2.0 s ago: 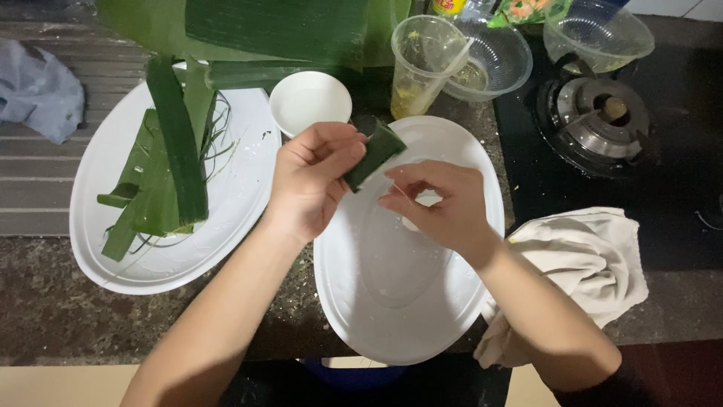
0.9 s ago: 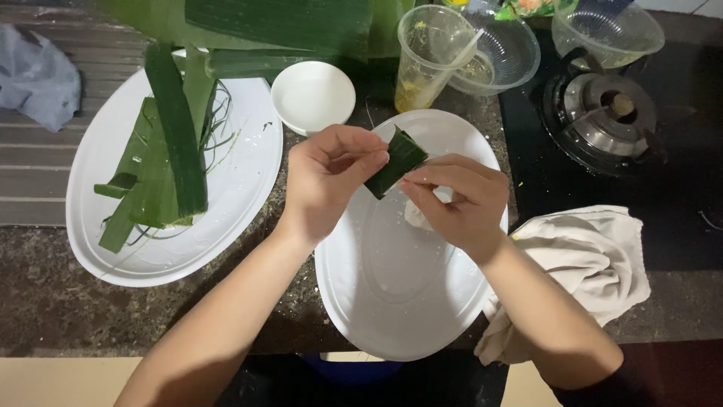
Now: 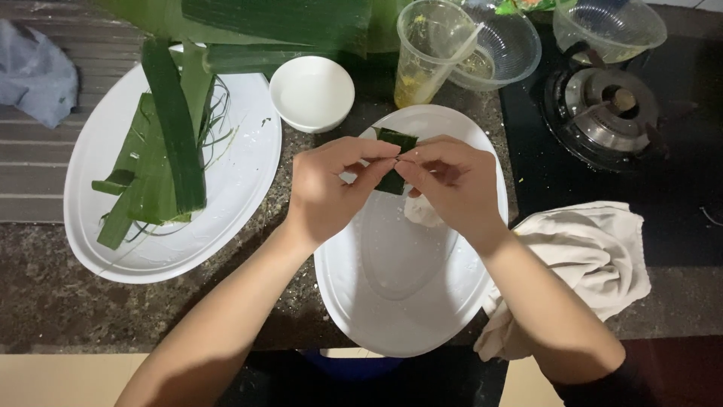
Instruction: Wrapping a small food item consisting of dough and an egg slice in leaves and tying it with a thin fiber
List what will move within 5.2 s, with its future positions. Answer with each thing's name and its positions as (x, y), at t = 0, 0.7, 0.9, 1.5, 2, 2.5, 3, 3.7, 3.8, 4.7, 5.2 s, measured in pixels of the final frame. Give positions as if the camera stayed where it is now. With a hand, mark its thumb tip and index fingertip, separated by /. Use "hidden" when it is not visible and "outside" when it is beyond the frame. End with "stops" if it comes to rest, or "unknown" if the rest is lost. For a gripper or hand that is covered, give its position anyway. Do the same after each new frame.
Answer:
folded green leaf packet: (393, 162) (394, 165) (392, 168) (387, 173) (389, 174) (387, 176) (383, 178) (386, 181) (384, 182) (391, 180) (390, 179)
left hand: (386, 157)/(396, 145) (394, 171)/(405, 158) (393, 163)/(400, 160) (390, 159)/(395, 164) (390, 157)/(394, 165) (379, 153)/(386, 158) (378, 158)/(383, 157) (379, 154)/(386, 157) (378, 153)/(385, 156) (383, 162)/(392, 161) (386, 168)/(391, 167)

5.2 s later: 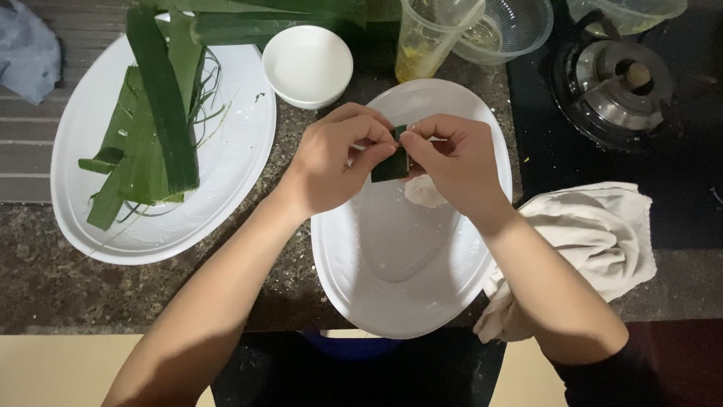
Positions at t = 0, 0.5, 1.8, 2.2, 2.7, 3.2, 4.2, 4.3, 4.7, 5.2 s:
left hand: (386, 143)/(392, 142) (396, 163)/(403, 153) (399, 146)/(398, 143) (385, 138)/(387, 140) (377, 128)/(381, 128) (381, 126)/(380, 129) (384, 131)/(383, 133) (387, 131)/(383, 133) (379, 136)/(387, 138) (378, 146)/(382, 143)
right hand: (407, 137)/(402, 143) (413, 135)/(409, 138) (411, 135)/(410, 150) (420, 128)/(420, 142) (413, 132)/(410, 141) (401, 137)/(396, 145) (394, 142)/(391, 153) (396, 145)/(394, 154) (397, 143)/(396, 153) (398, 139)/(397, 151)

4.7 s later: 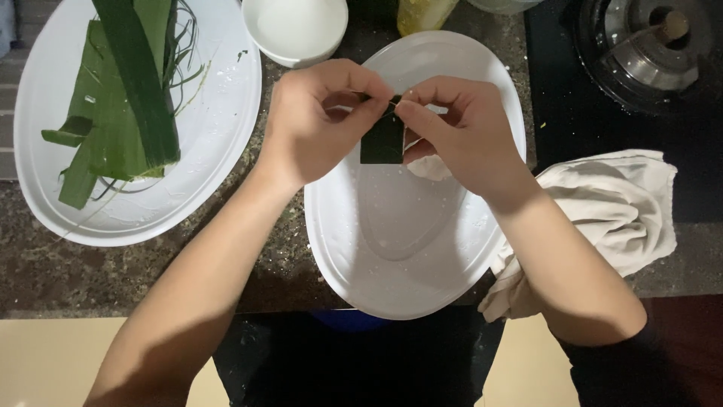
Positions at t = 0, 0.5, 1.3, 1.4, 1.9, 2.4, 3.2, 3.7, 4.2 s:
folded green leaf packet: (382, 130) (385, 129) (387, 131) (387, 132) (386, 131) (393, 130) (394, 130) (396, 129) (388, 115)
left hand: (378, 98)/(387, 100) (377, 110)/(381, 106) (386, 132)/(379, 109) (388, 127)/(377, 110) (382, 103)/(379, 101) (391, 130)/(384, 106) (385, 100)/(384, 107) (381, 94)/(369, 95) (365, 88)/(373, 89)
right hand: (399, 106)/(398, 119) (400, 101)/(399, 116) (398, 100)/(396, 115) (396, 105)/(395, 120) (398, 100)/(396, 115) (401, 103)/(400, 113) (411, 101)/(414, 118) (411, 102)/(416, 117) (420, 93)/(415, 103)

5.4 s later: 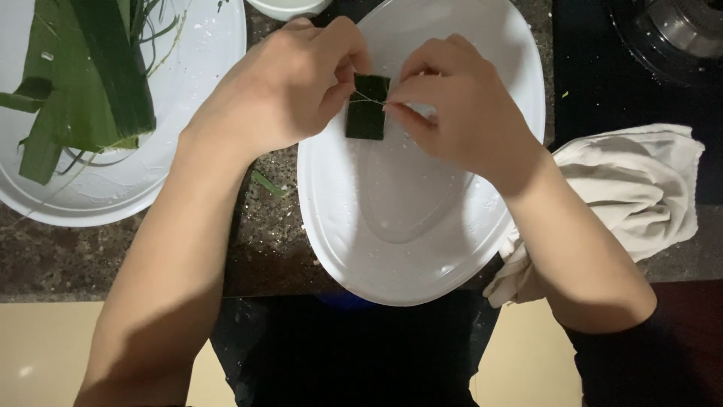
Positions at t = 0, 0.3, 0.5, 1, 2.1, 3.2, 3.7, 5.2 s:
folded green leaf packet: (367, 107) (364, 112) (362, 113) (364, 111) (363, 113) (361, 113) (365, 112) (363, 125)
thin tying fiber: (368, 99) (366, 107) (366, 109) (366, 106) (366, 112) (365, 113) (370, 113) (369, 117)
left hand: (338, 75)/(351, 70) (337, 77)/(348, 66) (339, 73)/(350, 65) (332, 76)/(349, 64) (339, 101)/(326, 108) (331, 94)/(322, 103) (348, 97)/(339, 76) (352, 113)/(359, 118)
right hand: (389, 104)/(392, 106) (385, 110)/(387, 125) (382, 116)/(392, 132) (394, 112)/(394, 126) (403, 118)/(401, 130) (399, 117)/(393, 132) (397, 115)/(397, 116) (380, 123)/(378, 123)

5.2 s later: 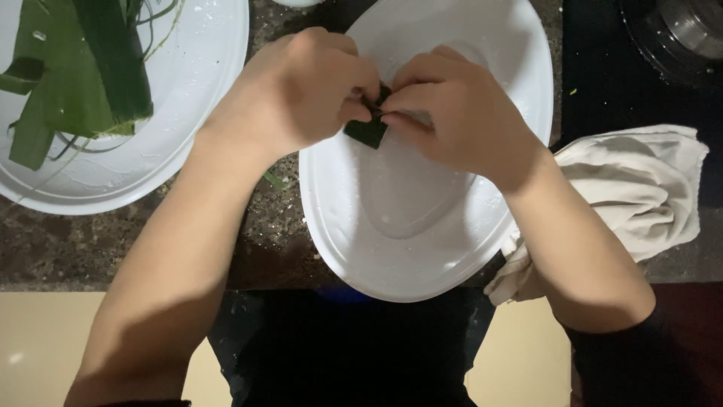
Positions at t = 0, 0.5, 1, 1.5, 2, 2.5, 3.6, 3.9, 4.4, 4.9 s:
folded green leaf packet: (369, 118) (361, 105) (358, 107) (364, 111) (399, 93) (405, 105) (394, 119) (400, 118) (400, 113) (397, 111)
thin tying fiber: (376, 110) (369, 106) (368, 111) (380, 102) (398, 76) (405, 87) (406, 106) (398, 101) (403, 96) (395, 91)
left hand: (359, 104)/(366, 110) (341, 81)/(344, 93) (340, 79)/(344, 86) (360, 74)/(359, 78) (382, 53)/(379, 63) (406, 59)/(402, 76) (433, 88)/(429, 96) (414, 55)/(412, 71) (398, 84)/(392, 80) (366, 55)/(377, 67)
right hand: (388, 116)/(385, 116) (387, 115)/(380, 119) (382, 120)/(380, 125) (387, 108)/(384, 108) (412, 71)/(403, 73) (405, 88)/(412, 80) (394, 118)/(405, 106) (400, 112)/(412, 95) (403, 105)/(415, 90) (403, 101)/(412, 91)

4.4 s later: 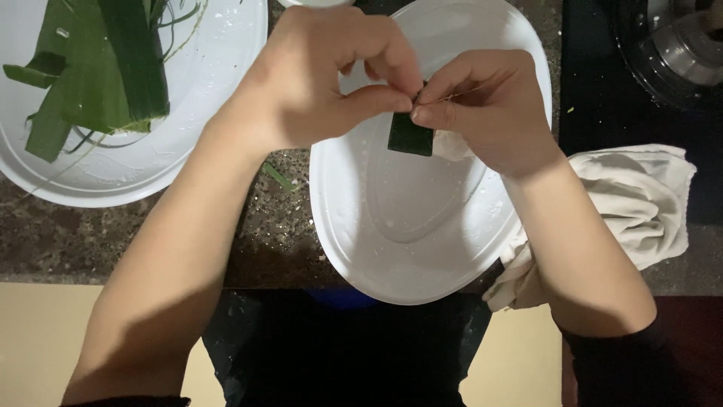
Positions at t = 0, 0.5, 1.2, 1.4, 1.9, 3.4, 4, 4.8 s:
folded green leaf packet: (412, 121) (410, 118) (416, 114) (416, 114) (414, 116) (432, 123) stops
thin tying fiber: (416, 105) (408, 100) (421, 104) (423, 103) (422, 104) (436, 103) (439, 118) (435, 105)
left hand: (413, 93)/(408, 89) (385, 66)/(396, 77) (406, 74)/(403, 104) (408, 75)/(412, 99) (411, 80)/(413, 97) (411, 92)/(413, 108) (417, 118)/(431, 115) (430, 99)/(425, 102)
right hand: (414, 114)/(426, 100) (414, 110)/(423, 101) (423, 103)/(436, 94) (423, 104)/(436, 95) (420, 106)/(437, 96) (449, 108)/(451, 98) (447, 108)/(453, 102) (443, 118)/(453, 105)

